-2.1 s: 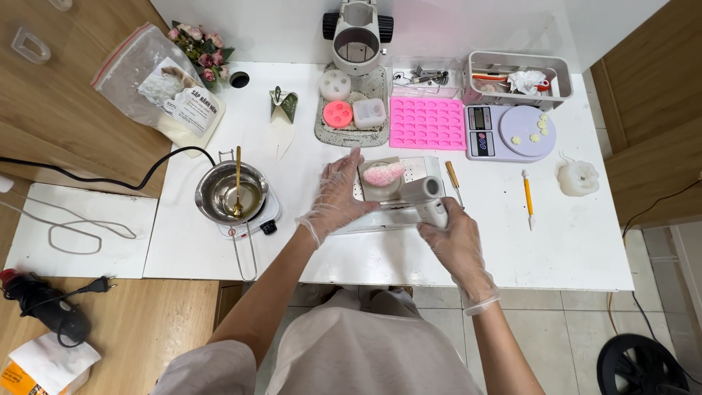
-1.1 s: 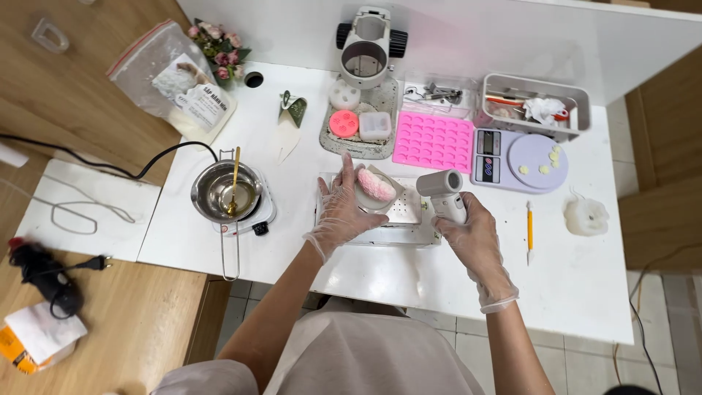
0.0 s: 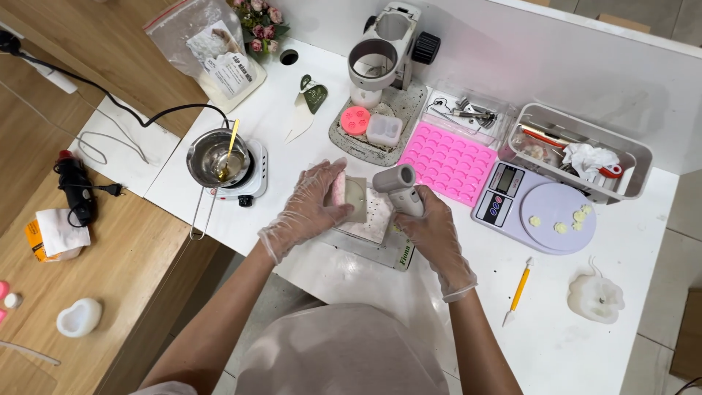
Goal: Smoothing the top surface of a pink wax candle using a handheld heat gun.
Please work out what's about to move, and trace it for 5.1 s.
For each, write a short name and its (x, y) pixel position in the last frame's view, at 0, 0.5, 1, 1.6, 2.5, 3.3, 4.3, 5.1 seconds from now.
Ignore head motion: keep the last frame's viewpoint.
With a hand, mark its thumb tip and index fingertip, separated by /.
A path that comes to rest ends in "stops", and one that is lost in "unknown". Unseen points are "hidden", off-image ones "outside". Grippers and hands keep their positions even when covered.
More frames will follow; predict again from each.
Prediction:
grey and white handheld heat gun: (399, 187) (400, 190) (392, 198) (398, 191) (390, 212) (395, 198) (388, 202) (408, 188)
left hand: (352, 212)/(345, 162) (339, 186)/(342, 173) (345, 178)/(346, 170) (333, 224)/(326, 189) (331, 225)/(331, 192) stops
right hand: (395, 221)/(400, 198) (397, 223)/(401, 201) (390, 231)/(394, 211) (400, 224)/(404, 203) (396, 246)/(402, 219) (395, 234)/(403, 209) (397, 236)/(399, 209) (410, 224)/(414, 200)

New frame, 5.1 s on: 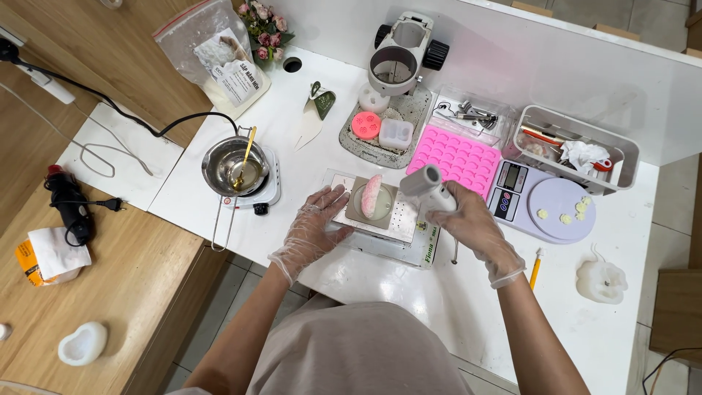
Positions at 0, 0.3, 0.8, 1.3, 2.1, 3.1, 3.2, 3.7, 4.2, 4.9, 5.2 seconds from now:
grey and white handheld heat gun: (428, 188) (426, 198) (422, 190) (419, 197) (391, 234) (370, 234) (381, 235) (376, 238) (394, 236) (413, 237) (421, 221)
left hand: (350, 233)/(350, 195) (351, 233)/(350, 196) (353, 229)/(352, 197) (341, 196)/(345, 179) (363, 228)/(346, 168) (355, 228)/(347, 167) (359, 227)/(347, 167) (356, 226)/(347, 168) (349, 212)/(339, 158) (362, 227)/(343, 159) (366, 227)/(349, 157)
right hand: (431, 222)/(433, 199) (430, 231)/(431, 206) (427, 222)/(429, 197) (426, 229)/(426, 205) (402, 255)/(404, 232) (379, 255)/(385, 230) (390, 256)/(396, 234) (381, 260)/(389, 238) (394, 261)/(405, 239) (412, 262)/(421, 242) (417, 246)/(426, 224)

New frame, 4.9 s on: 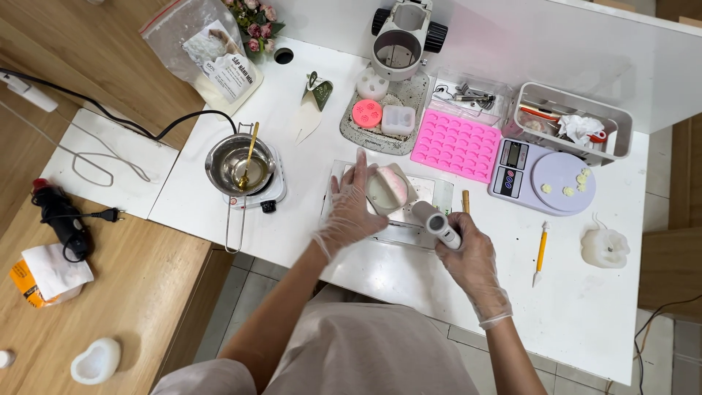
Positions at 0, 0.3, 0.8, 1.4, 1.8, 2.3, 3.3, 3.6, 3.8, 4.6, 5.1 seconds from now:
grey and white handheld heat gun: (437, 223) (444, 206) (439, 202) (446, 208) (443, 216) (439, 212) (419, 227) (409, 225) (419, 223) (418, 225) (412, 225)
left hand: (386, 218)/(361, 150) (389, 216)/(367, 148) (383, 211)/(353, 152) (393, 212)/(364, 143) (388, 177)/(373, 153) (359, 190)/(366, 159) (357, 202)/(369, 166) (358, 202)/(368, 167) (359, 203)/(370, 168) (360, 201)/(371, 167) (362, 194)/(378, 162)
right hand: (439, 247)/(445, 226) (443, 231)/(450, 209) (440, 228)/(445, 205) (447, 234)/(451, 211) (444, 241)/(447, 218) (442, 236)/(447, 216) (432, 244)/(434, 220) (424, 243)/(423, 218) (434, 241)/(435, 217) (431, 243)/(433, 218) (426, 244)/(428, 221)

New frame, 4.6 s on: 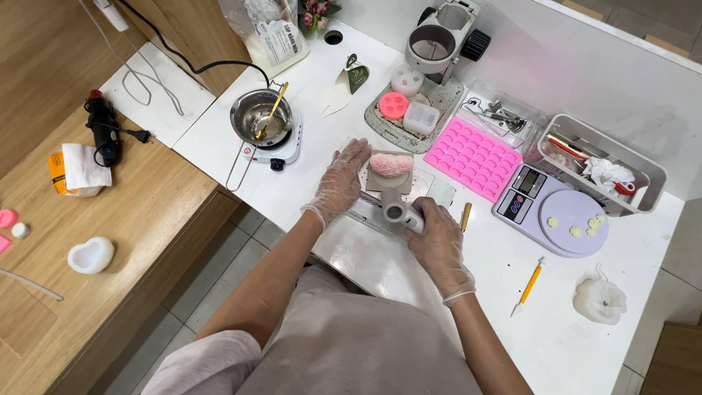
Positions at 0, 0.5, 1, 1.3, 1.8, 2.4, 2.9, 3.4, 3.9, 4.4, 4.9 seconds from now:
grey and white handheld heat gun: (399, 212) (393, 210) (377, 206) (380, 209) (373, 205) (372, 206) (372, 206) (384, 211) (383, 211) (382, 213) (398, 204)
left hand: (353, 177)/(372, 148) (357, 172)/(381, 145) (358, 170)/(378, 153) (359, 170)/(378, 154) (357, 172)/(368, 169) (366, 154)/(396, 141) (344, 169)/(369, 147) (342, 181)/(365, 158) (359, 185)/(379, 134) (372, 188)/(391, 132) (358, 192)/(368, 140)
right hand: (407, 233)/(415, 209) (401, 231)/(409, 210) (377, 226)/(390, 210) (377, 230)/(392, 215) (369, 227)/(384, 212) (367, 228)/(382, 214) (367, 226)/(381, 214) (375, 233)/(391, 221) (371, 231)/(388, 220) (372, 234)/(389, 222) (378, 221)/(398, 210)

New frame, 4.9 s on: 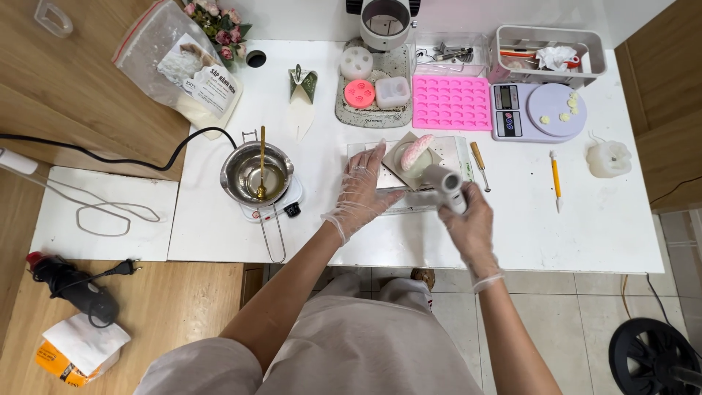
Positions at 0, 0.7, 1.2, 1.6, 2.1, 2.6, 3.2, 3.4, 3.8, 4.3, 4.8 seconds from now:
grey and white handheld heat gun: (448, 184) (450, 183) (465, 176) (452, 177) (451, 175) (465, 177) (457, 174) (456, 174) (455, 167) (454, 151) (454, 154)
pink wax candle on square base: (415, 156) (417, 155) (417, 155) (417, 155) (417, 155) (417, 155) (415, 159) (413, 157) (411, 160) (412, 162) (404, 165)
left hand: (399, 196)/(382, 143) (394, 193)/(387, 149) (394, 193)/(388, 151) (394, 193)/(388, 151) (394, 192)/(388, 150) (393, 133)/(411, 124) (388, 142)/(391, 145) (384, 146)/(388, 148) (380, 147)/(384, 149) (389, 147)/(389, 149) (378, 171)/(374, 176)
right hand: (439, 210)/(450, 189) (445, 210)/(453, 188) (459, 204)/(468, 183) (450, 205)/(457, 181) (453, 204)/(458, 182) (461, 208)/(468, 185) (458, 204)/(463, 181) (457, 204)/(461, 182) (455, 197)/(460, 174) (461, 180)/(459, 158) (467, 180)/(459, 159)

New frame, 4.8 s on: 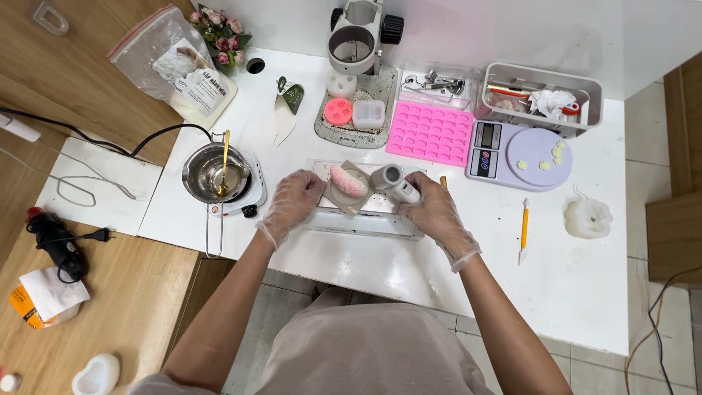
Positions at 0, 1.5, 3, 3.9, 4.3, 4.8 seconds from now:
grey and white handheld heat gun: (393, 182) (392, 207) (407, 196) (411, 195) (409, 195) (414, 191)
pink wax candle on square base: (348, 184) (363, 179) stops
left hand: (322, 185)/(321, 189) (349, 205)/(350, 205) (360, 210)/(332, 150) (351, 206)/(341, 131) (351, 203)/(339, 125) (365, 208)/(336, 142)
right hand: (399, 211)/(399, 188) (389, 234)/(397, 213) (395, 225)/(408, 205) (398, 225)/(407, 208) (398, 225)/(408, 206) (401, 221)/(410, 201)

